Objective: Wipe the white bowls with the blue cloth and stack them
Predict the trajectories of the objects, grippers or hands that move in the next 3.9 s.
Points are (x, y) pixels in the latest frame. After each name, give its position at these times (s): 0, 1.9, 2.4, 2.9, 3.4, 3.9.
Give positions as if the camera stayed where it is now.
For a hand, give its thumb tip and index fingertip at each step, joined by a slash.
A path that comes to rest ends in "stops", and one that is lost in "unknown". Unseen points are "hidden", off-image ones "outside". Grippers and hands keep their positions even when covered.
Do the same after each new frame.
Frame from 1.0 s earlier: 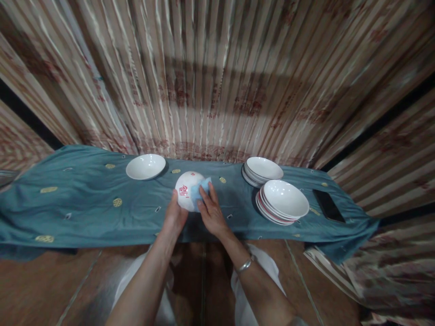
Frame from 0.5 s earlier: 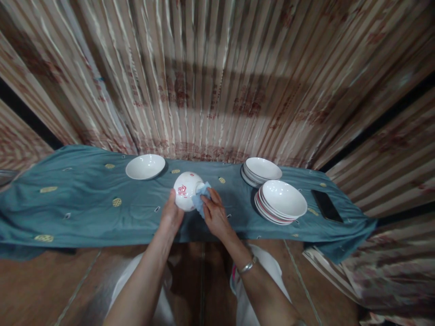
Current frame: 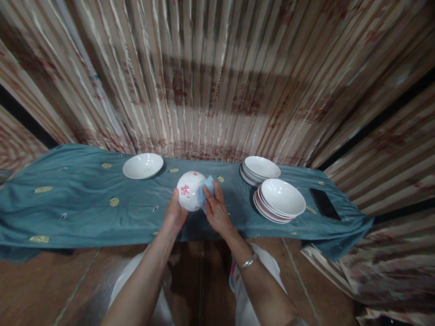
white bowl with red rim and red print: (191, 190) (209, 195) (206, 194) (203, 192) (205, 188) (201, 188)
light blue cloth: (206, 189) (216, 207) (215, 212) (213, 206) (200, 199) (199, 196)
left hand: (177, 188)/(186, 184) (202, 195)/(203, 200) (211, 204)/(209, 208) (194, 190)/(194, 202) (198, 193)/(199, 200) (197, 192)/(198, 200)
right hand: (207, 202)/(203, 187) (218, 193)/(211, 198) (213, 202)/(208, 203) (218, 194)/(217, 208) (204, 202)/(200, 188) (204, 195)/(198, 182)

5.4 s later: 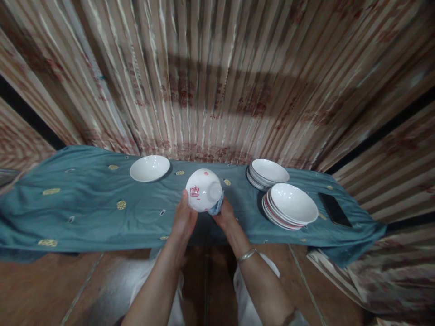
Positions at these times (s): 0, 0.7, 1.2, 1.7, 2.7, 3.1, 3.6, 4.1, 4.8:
white bowl with red rim and red print: (204, 190) (201, 194) (201, 189) (211, 190) (214, 197) (216, 198) (218, 194) (224, 197) (224, 197)
light blue cloth: (217, 206) (215, 207) (210, 205) (218, 212) (233, 211) (234, 192) (219, 198) (229, 194) (212, 180)
left hand: (187, 187)/(196, 185) (197, 196)/(197, 193) (208, 203)/(210, 198) (212, 210)/(219, 202) (202, 205)/(197, 197) (207, 209)/(203, 197) (214, 206)/(203, 193) (219, 207)/(208, 192) (218, 208)/(208, 194)
right hand: (217, 189)/(210, 191) (212, 189)/(206, 194) (212, 193)/(204, 198) (216, 193)/(212, 200) (227, 202)/(228, 212) (229, 193)/(236, 181) (217, 207)/(216, 195) (232, 200)/(226, 200) (212, 192)/(209, 184)

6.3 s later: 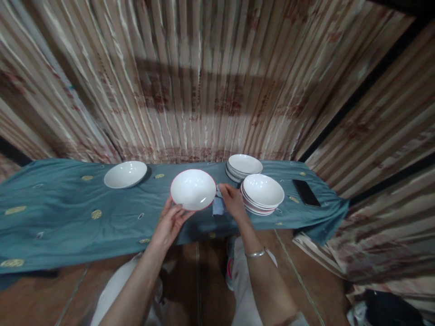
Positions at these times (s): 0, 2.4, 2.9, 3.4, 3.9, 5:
white bowl with red rim and red print: (193, 189) (265, 190) stops
plain white bowl: (125, 175) (125, 175) (125, 175) (124, 177) (154, 185) (198, 194)
light blue cloth: (218, 203) (234, 219) (163, 207) (171, 211) (180, 215) (190, 200)
left hand: (185, 206)/(180, 194) (212, 191)/(205, 184) (134, 193)/(134, 189) (128, 190)/(121, 183) (153, 201)/(148, 190) (188, 198)/(186, 191)
right hand: (221, 185)/(217, 190) (224, 197)/(219, 195) (158, 193)/(155, 195) unknown

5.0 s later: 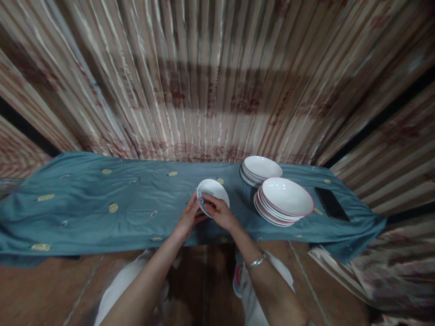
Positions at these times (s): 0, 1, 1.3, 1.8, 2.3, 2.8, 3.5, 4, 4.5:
plain white bowl: (213, 197) (215, 198) (215, 198) (214, 198) (215, 198) (217, 197) (217, 203) stops
light blue cloth: (203, 201) (211, 208) (205, 201) (219, 195) (213, 206) (205, 193) (216, 188) (213, 185) (219, 189)
left hand: (202, 199)/(199, 191) (203, 202)/(200, 192) (204, 202)/(199, 192) (204, 203)/(199, 192) (204, 201)/(199, 192) (206, 203)/(200, 192) (210, 210)/(202, 196) stops
right hand: (204, 205)/(197, 195) (213, 209)/(205, 208) (206, 202)/(200, 194) (217, 204)/(209, 195) (211, 210)/(204, 209) (207, 197)/(203, 183) (218, 190)/(216, 180) (214, 193)/(208, 181) (223, 191)/(220, 183)

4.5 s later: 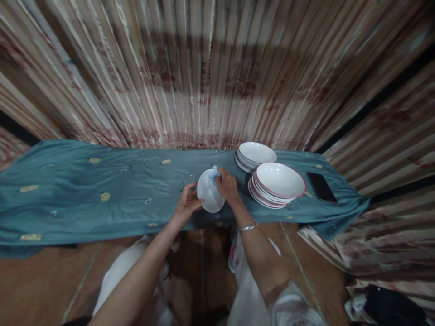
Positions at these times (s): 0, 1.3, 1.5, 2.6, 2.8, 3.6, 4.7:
light blue cloth: (213, 177) (205, 176) (214, 183) (217, 184) (221, 189) (213, 182) (215, 187)
left hand: (205, 199)/(197, 185) (204, 197)/(204, 193) (204, 200)/(204, 194) (205, 201)/(205, 194) (204, 201)/(203, 194) (203, 199)/(198, 185) (203, 198)/(199, 185)
right hand: (217, 178)/(214, 170) (208, 181)/(200, 172) (217, 179)/(214, 174) (221, 181)/(220, 179) (224, 184)/(224, 184) (215, 189)/(212, 183) (213, 195)/(207, 189)

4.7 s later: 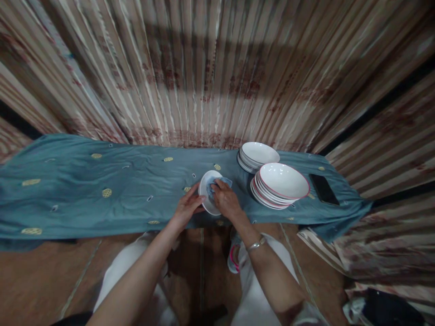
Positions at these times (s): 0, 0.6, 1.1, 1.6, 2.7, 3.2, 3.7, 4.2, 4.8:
light blue cloth: (217, 186) (210, 206) (205, 179) (215, 181) (220, 188) (224, 205) (215, 218) (205, 187) (212, 197)
right hand: (215, 194)/(209, 188) (206, 202)/(201, 199) (206, 184)/(203, 174) (218, 176)/(215, 169) (223, 183)/(226, 181) (225, 197)/(229, 200) (216, 203)/(217, 211) (208, 188)/(203, 183) (213, 199)/(208, 198)

